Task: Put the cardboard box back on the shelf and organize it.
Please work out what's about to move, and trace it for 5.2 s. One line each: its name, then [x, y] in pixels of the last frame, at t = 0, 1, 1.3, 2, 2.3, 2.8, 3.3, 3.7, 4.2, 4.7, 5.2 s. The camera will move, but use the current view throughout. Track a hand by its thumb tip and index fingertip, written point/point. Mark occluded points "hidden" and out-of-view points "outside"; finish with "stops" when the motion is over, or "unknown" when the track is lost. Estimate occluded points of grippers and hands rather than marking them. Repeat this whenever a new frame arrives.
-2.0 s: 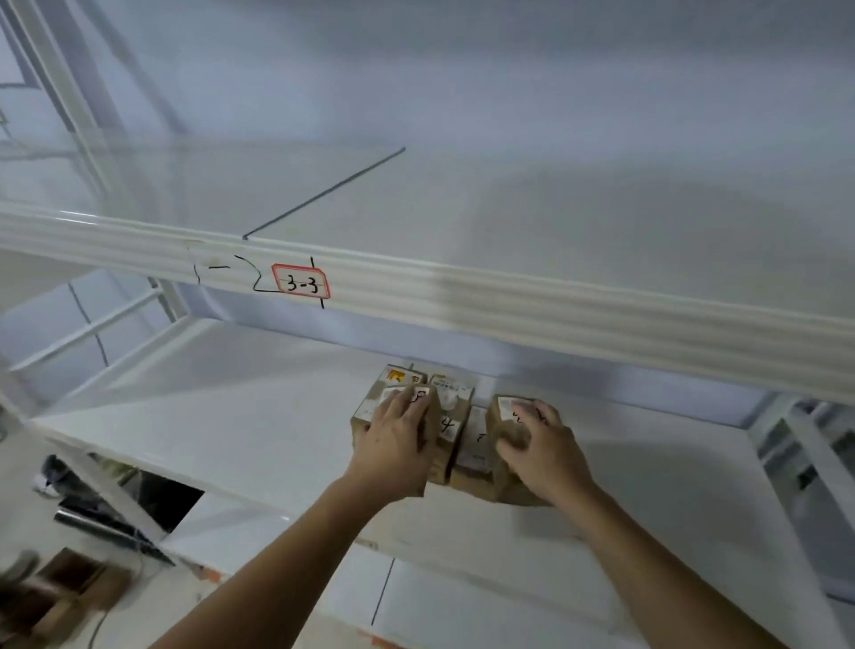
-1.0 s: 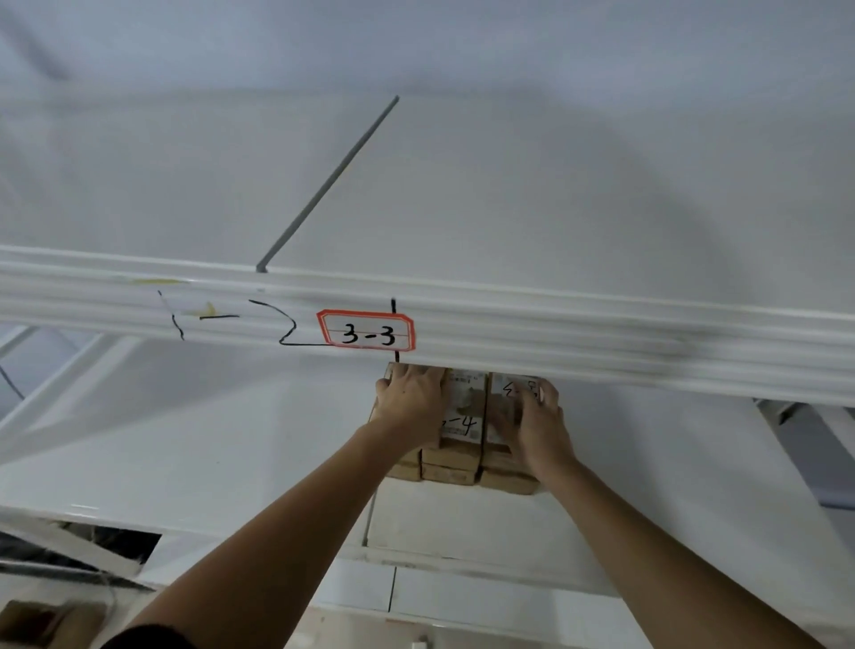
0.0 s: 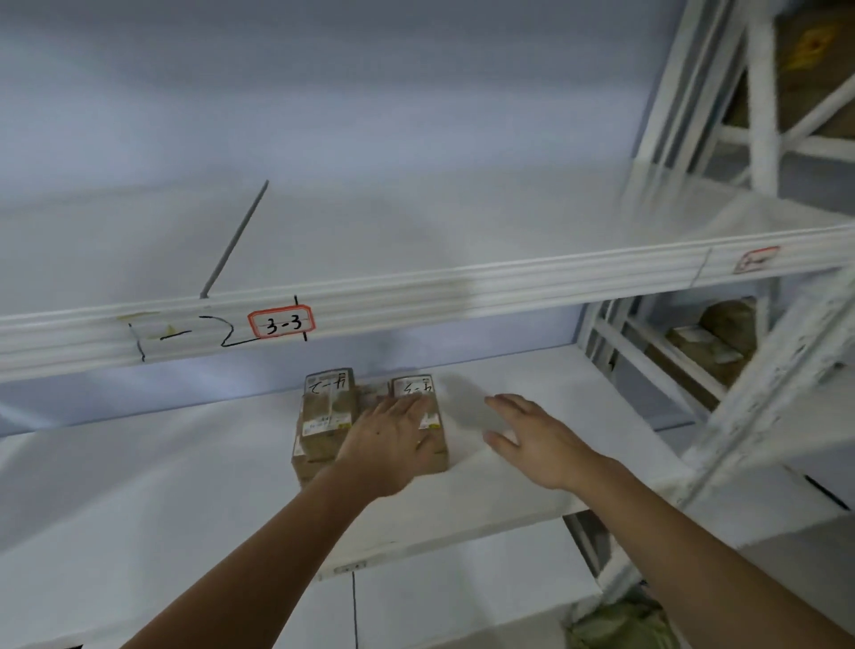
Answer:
narrow taped brown box: hidden [753, 336] [753, 336] [753, 336] [753, 336] [753, 336] [748, 322] [729, 326] [800, 299] [850, 301] [844, 315]
left hand: [434, 428]/[426, 394] outside outside outside outside outside/[818, 346] [787, 304]/[744, 304] [780, 325]/[732, 304] outside/[808, 279] outside [751, 335]/[719, 322]
right hand: [487, 430]/[487, 393] outside outside outside outside outside [827, 325]/[807, 322] [823, 323]/[800, 316] [838, 288]/[816, 288] outside/[844, 272] outside/[844, 273]

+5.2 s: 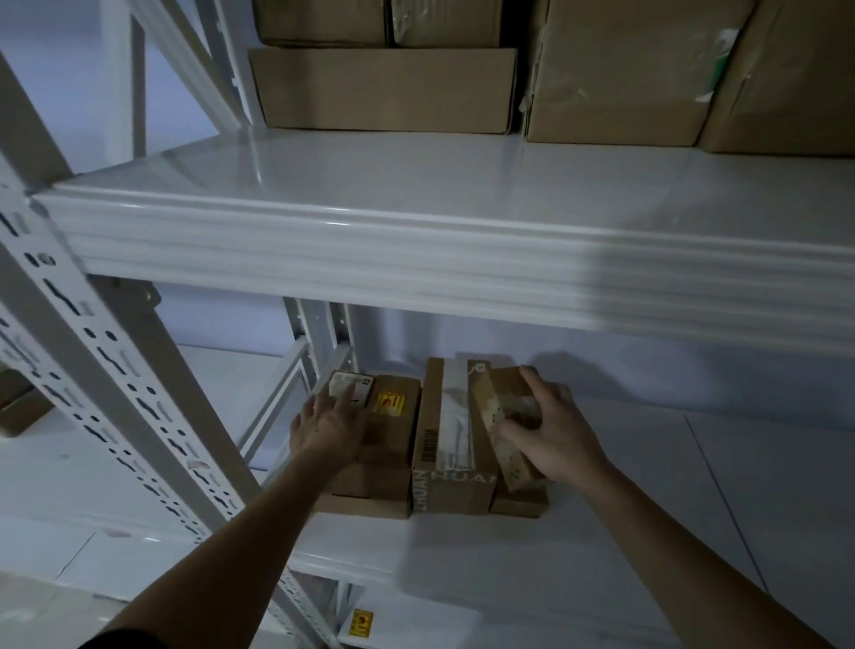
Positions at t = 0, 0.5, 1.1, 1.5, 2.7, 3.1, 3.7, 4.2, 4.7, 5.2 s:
narrow taped brown box: [513, 426] [520, 441] [482, 480] outside outside [9, 447] [82, 444] [100, 415] [99, 405] [87, 403]
small box with white printed label: [339, 412] [341, 407] [341, 449] outside outside outside [24, 423] [58, 404] [54, 393] [48, 395]
left hand: [370, 409]/[353, 379] [364, 399]/[350, 389] [356, 465]/[345, 427] outside outside outside [11, 434]/[33, 419] [41, 431]/[66, 391] [40, 416]/[62, 387] outside/[8, 397]
right hand: [498, 418]/[521, 362] [503, 430]/[525, 380] [455, 481]/[461, 409] outside/[290, 570] outside outside/[15, 395] [60, 440]/[100, 420] [83, 412]/[119, 393] [87, 410]/[120, 390] [10, 436]/[75, 400]

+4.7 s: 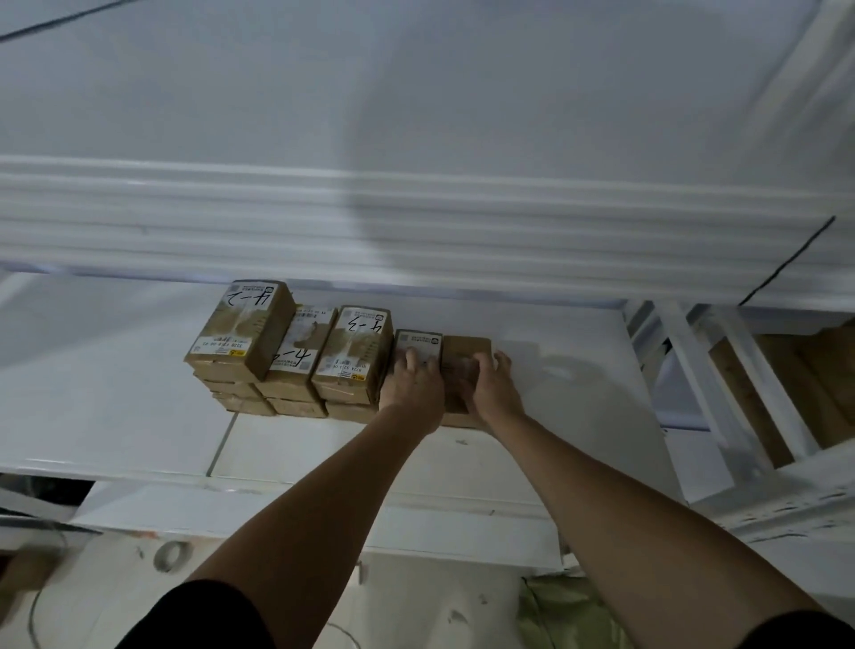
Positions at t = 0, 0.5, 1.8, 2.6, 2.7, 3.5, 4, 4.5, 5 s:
small brown box with yellow sticker: outside outside outside outside outside outside [851, 369] outside outside
left hand: [430, 401]/[430, 364] [520, 435]/[500, 390] outside outside outside outside outside outside outside
right hand: [460, 388]/[475, 361] [588, 443]/[615, 390] outside outside outside outside outside outside outside

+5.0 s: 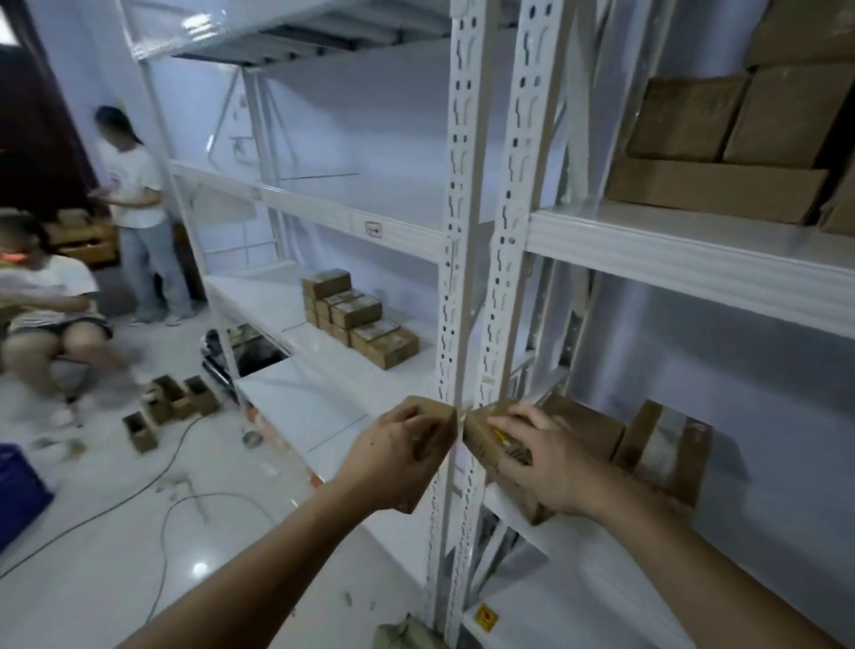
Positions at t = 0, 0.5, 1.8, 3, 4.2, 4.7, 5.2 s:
small brown box with yellow sticker: [419, 448] [258, 397] [360, 314] [362, 309] [371, 317] stops
small brown box with taped-over yellow sticker: [508, 458] [325, 389] [383, 326] [390, 330] stops
left hand: [449, 433]/[447, 422] [270, 384]/[275, 369] [363, 309]/[372, 299] [370, 302]/[376, 304] [387, 481]/[431, 468] [531, 502]/[565, 491] [610, 490]/[626, 481]
right hand: [491, 452]/[484, 414] [309, 382]/[314, 357] [376, 320]/[391, 313] [388, 317]/[406, 316] [391, 512]/[449, 501] [550, 540]/[603, 524] [649, 533]/[686, 515]

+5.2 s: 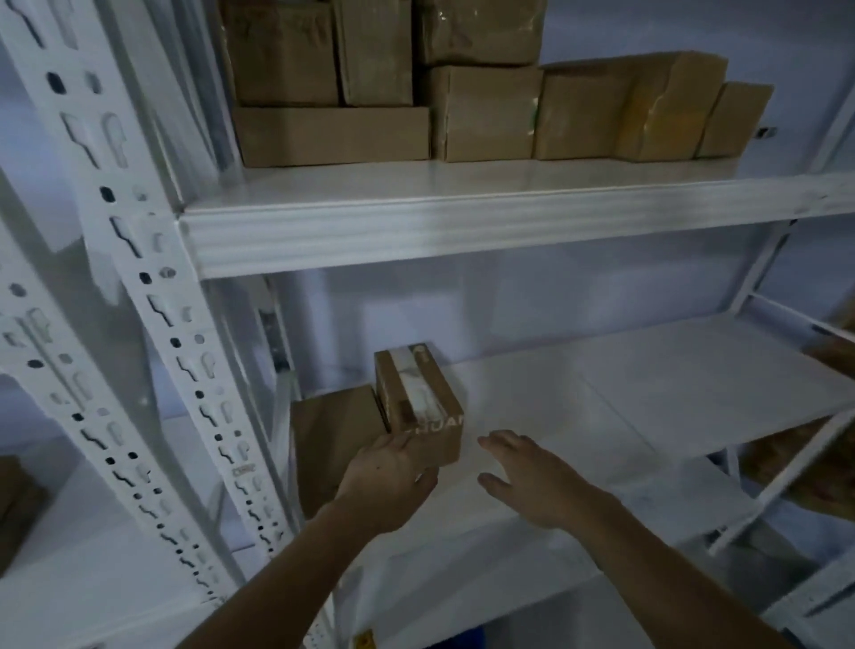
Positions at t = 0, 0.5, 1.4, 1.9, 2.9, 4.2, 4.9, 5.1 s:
larger cardboard box with white tape and lettering: [418, 404] [418, 404] [418, 402] [430, 411] outside outside [1, 571] [15, 550]
left hand: [434, 464]/[432, 441] [415, 437]/[396, 430] [411, 390]/[401, 384] [425, 396]/[416, 392] outside outside outside outside
right hand: [479, 469]/[480, 430] [450, 414]/[443, 386] [425, 391]/[421, 385] [438, 397]/[432, 389] outside/[359, 627] outside outside/[15, 529] [2, 538]/[26, 513]

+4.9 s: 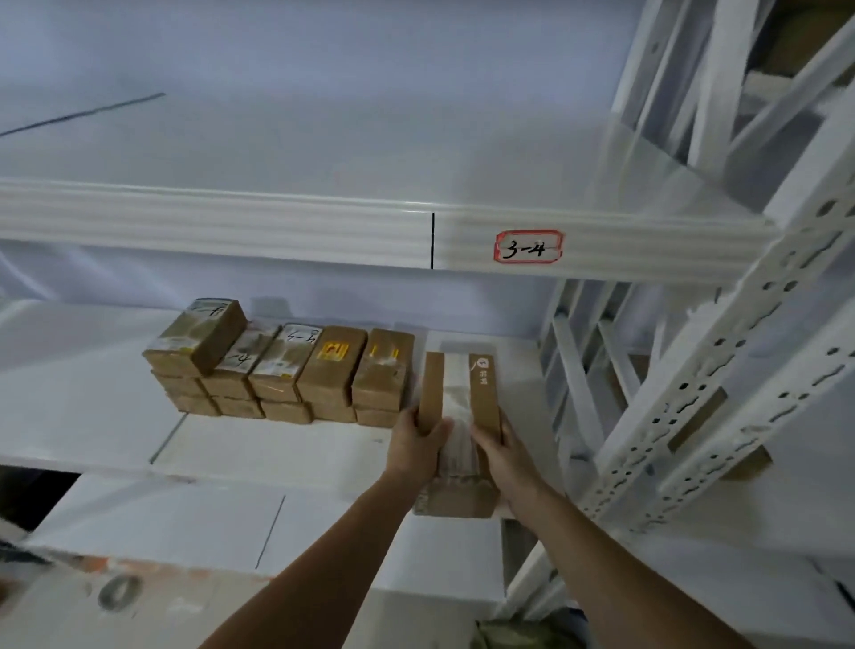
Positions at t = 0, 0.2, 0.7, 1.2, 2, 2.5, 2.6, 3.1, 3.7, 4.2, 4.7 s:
larger cardboard box with white tape and lettering: [458, 431] [455, 416] [450, 385] [443, 372] stops
left hand: [448, 419]/[438, 408] [445, 402]/[424, 391] [439, 373]/[422, 357] [431, 358]/[418, 345] [430, 355]/[417, 349] [493, 440]/[474, 409] [545, 481]/[527, 423] outside/[854, 588] outside/[824, 488] [788, 470]/[744, 440] [714, 427]/[670, 402]
right hand: [466, 419]/[471, 402] [466, 406]/[473, 391] [455, 374]/[460, 365] [450, 360]/[455, 351] [466, 364]/[477, 360] [532, 442]/[544, 392] [591, 489]/[596, 432] outside outside [842, 484]/[820, 447] [776, 438]/[754, 431]

